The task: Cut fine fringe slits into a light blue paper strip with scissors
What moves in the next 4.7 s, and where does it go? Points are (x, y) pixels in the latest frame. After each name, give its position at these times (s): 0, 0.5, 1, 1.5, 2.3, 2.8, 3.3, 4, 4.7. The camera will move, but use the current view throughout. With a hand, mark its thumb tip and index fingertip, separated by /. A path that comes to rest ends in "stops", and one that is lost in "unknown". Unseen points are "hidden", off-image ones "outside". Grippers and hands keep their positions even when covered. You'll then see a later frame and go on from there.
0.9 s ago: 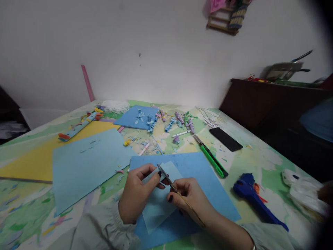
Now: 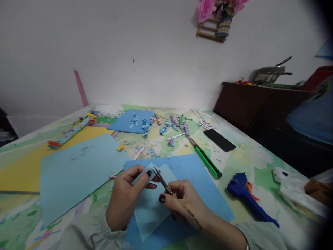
light blue paper strip: (145, 173) (145, 169) (147, 177) (150, 179) (149, 180) (149, 179) (147, 176) stops
left hand: (154, 171)/(155, 177) (151, 168)/(153, 172) (158, 174)/(160, 183) (160, 177)/(162, 187) (159, 178)/(161, 186) (160, 176)/(161, 186) (157, 174)/(159, 181) stops

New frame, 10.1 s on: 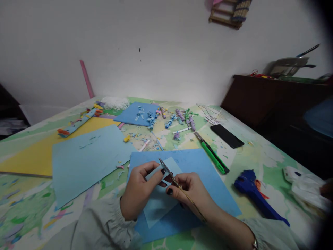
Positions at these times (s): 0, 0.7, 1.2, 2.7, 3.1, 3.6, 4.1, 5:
left hand: (168, 170)/(171, 177) (165, 166)/(168, 172) (163, 165)/(165, 172) (168, 169)/(171, 177) (168, 169)/(171, 176) (168, 170)/(170, 177) (167, 168)/(169, 173) (164, 166)/(166, 171)

